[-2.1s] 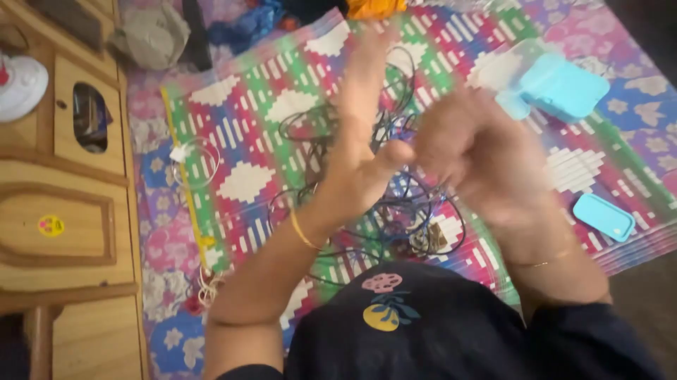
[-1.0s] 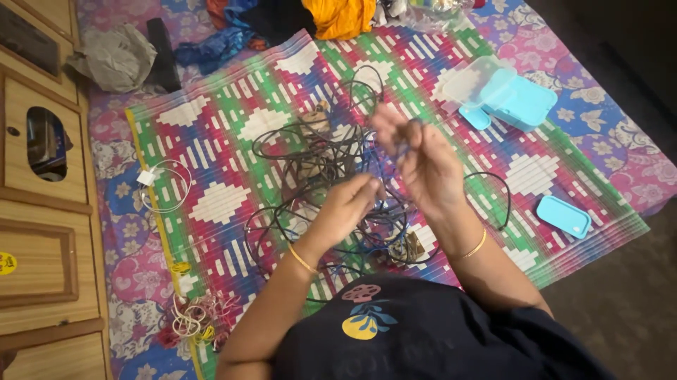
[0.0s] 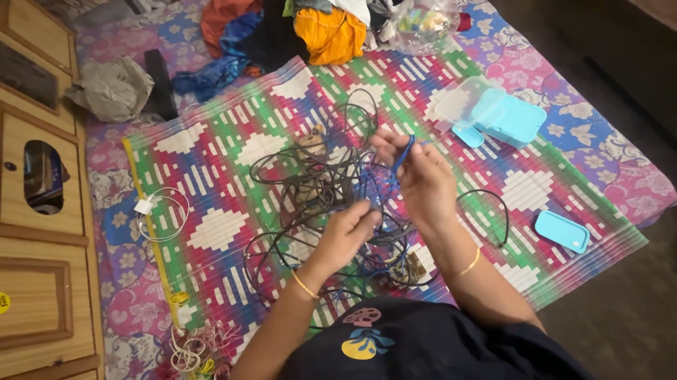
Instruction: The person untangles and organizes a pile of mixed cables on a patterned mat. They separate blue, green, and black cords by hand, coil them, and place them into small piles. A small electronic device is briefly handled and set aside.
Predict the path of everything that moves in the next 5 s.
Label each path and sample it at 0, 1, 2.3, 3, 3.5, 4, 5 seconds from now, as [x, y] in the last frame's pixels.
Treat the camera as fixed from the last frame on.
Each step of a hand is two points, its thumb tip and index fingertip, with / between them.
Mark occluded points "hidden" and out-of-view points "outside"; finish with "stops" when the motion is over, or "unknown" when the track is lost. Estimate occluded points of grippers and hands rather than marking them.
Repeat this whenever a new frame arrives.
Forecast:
short blue cable coil: [402, 156] [403, 148] [356, 133] [359, 163] [490, 42] [366, 126] [355, 132]
left hand: [372, 209]/[372, 217] [371, 204]/[369, 204] [342, 158]/[352, 160] [334, 194]/[334, 185] [281, 227]/[272, 213] [332, 156]/[345, 155] [333, 182]/[339, 177]
right hand: [407, 149]/[388, 155] [393, 158]/[383, 152] [383, 115]/[345, 144] [346, 144]/[364, 173] [539, 4]/[520, 37] [363, 108]/[355, 126] [361, 134]/[342, 132]

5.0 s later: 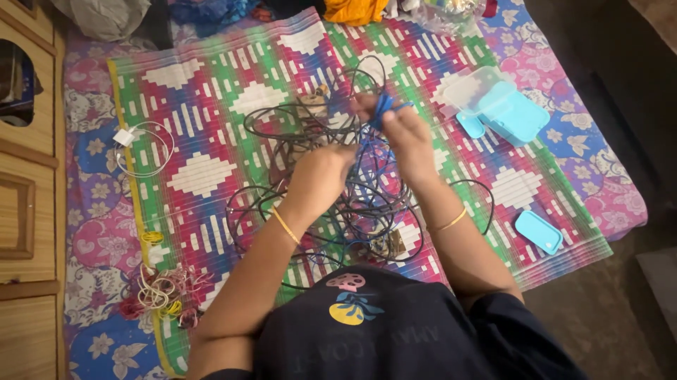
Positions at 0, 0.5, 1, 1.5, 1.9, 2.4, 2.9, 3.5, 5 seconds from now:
short blue cable coil: [382, 110] [349, 154] [361, 173] [374, 158] [367, 149] [360, 153] [366, 146] [354, 145] [346, 134]
left hand: [348, 158]/[354, 154] [339, 139]/[345, 132] [356, 150]/[361, 130] [371, 172]/[372, 142] [368, 162]/[364, 127] [353, 163]/[351, 143] [360, 152]/[361, 132] [345, 137]/[341, 123] [336, 138]/[338, 130]
right hand: [390, 113]/[370, 108] [348, 175]/[344, 163] [376, 167]/[370, 187] [382, 142]/[382, 175] [385, 119]/[367, 150] [371, 129]/[359, 143] [371, 124]/[372, 114] [370, 139]/[357, 134] [426, 91]/[423, 93]

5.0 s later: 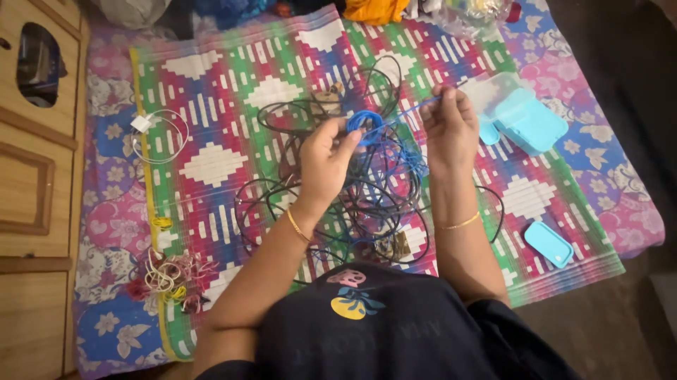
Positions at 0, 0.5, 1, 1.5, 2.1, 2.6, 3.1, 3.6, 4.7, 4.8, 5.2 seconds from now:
short blue cable coil: [365, 128] [350, 138] [350, 143] [350, 154] [299, 199] [239, 254] [167, 274] hidden hidden hidden hidden
long loose blue cable: [396, 164] [396, 164] [396, 164] [396, 164] [396, 164] [396, 164] [396, 164] [396, 164] [396, 164] [340, 98] [391, 74]
left hand: [355, 130]/[358, 123] [342, 133]/[349, 111] [343, 134]/[338, 119] [337, 149]/[331, 141] [289, 189]/[295, 198] [227, 249]/[231, 254] [164, 276]/[156, 277] [181, 252]/[173, 245] [337, 167]/[329, 151] [341, 170]/[333, 155] [374, 166]/[344, 121]
right hand: [452, 89]/[448, 91] [369, 139]/[363, 130] [368, 141]/[369, 112] [350, 161]/[351, 116] [302, 200]/[292, 179] [237, 251]/[226, 241] [172, 269]/[172, 255] [171, 267]/[166, 258] [374, 187]/[369, 160] [371, 195]/[371, 168] [396, 114]/[400, 116]

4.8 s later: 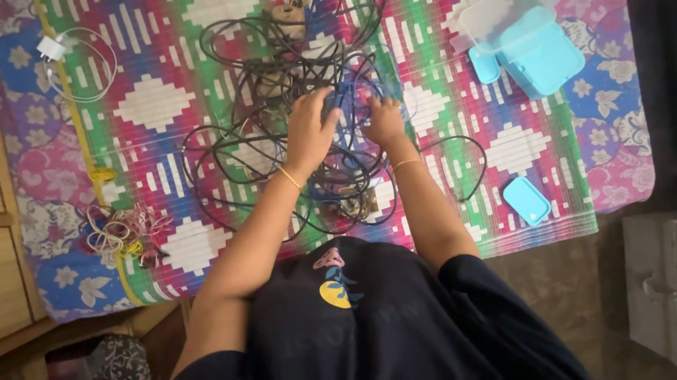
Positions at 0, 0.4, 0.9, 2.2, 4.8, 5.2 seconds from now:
long loose blue cable: [372, 93] [423, 46] [591, 88] [528, 97] outside [585, 137]
tangle of black cables: [284, 95] [284, 95] [326, 105] [322, 100] [313, 98] [326, 98]
left hand: [339, 109]/[329, 88] [379, 109]/[348, 47] [439, 162]/[441, 153] [375, 163]/[372, 137] [257, 94]/[261, 81] [462, 197]/[480, 122]
right hand: [367, 128]/[370, 96] [416, 43]/[420, 45] outside [573, 71]/[553, 92] outside outside/[654, 138]

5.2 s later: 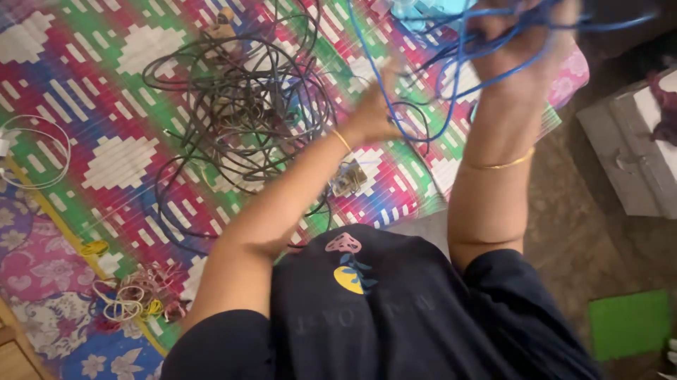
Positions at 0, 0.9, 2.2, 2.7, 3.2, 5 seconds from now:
long loose blue cable: [492, 32] [394, 44] [342, 63] [332, 48] [318, 67] [503, 39]
tangle of black cables: [245, 111] [245, 111] [190, 131] [205, 145] [219, 126] [219, 126]
left hand: [414, 140]/[397, 61] outside/[395, 21] [168, 135]/[144, 115] [265, 56]/[268, 83] [214, 56]/[242, 60] [360, 114]/[333, 59]
right hand: outside/[552, 4] [359, 107]/[361, 69] [338, 93]/[345, 91] [335, 50]/[337, 32] [309, 73]/[308, 67] [576, 8]/[572, 13]

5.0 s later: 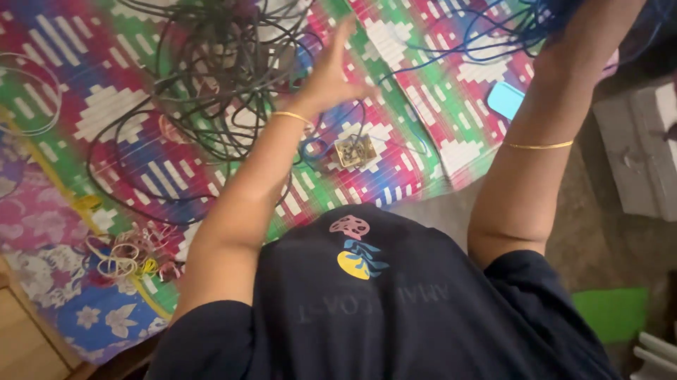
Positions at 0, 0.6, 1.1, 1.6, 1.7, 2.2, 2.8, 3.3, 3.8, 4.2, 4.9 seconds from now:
long loose blue cable: [540, 23] [616, 51] [386, 31] [396, 50] [438, 39] [536, 24] [414, 94] [370, 97] stops
tangle of black cables: [217, 74] [217, 74] [217, 74] [217, 74] [217, 74] [232, 75] [236, 85] [236, 82] [231, 80] [248, 71] [244, 52]
left hand: [378, 88]/[355, 23] [335, 151]/[327, 138] unknown
right hand: outside/[618, 4] outside [378, 29]/[379, 19] outside/[404, 21] outside/[466, 7] outside [409, 101]/[419, 85] [330, 126]/[328, 128] [285, 104]/[277, 101] [554, 15]/[547, 7] [342, 29]/[342, 24]

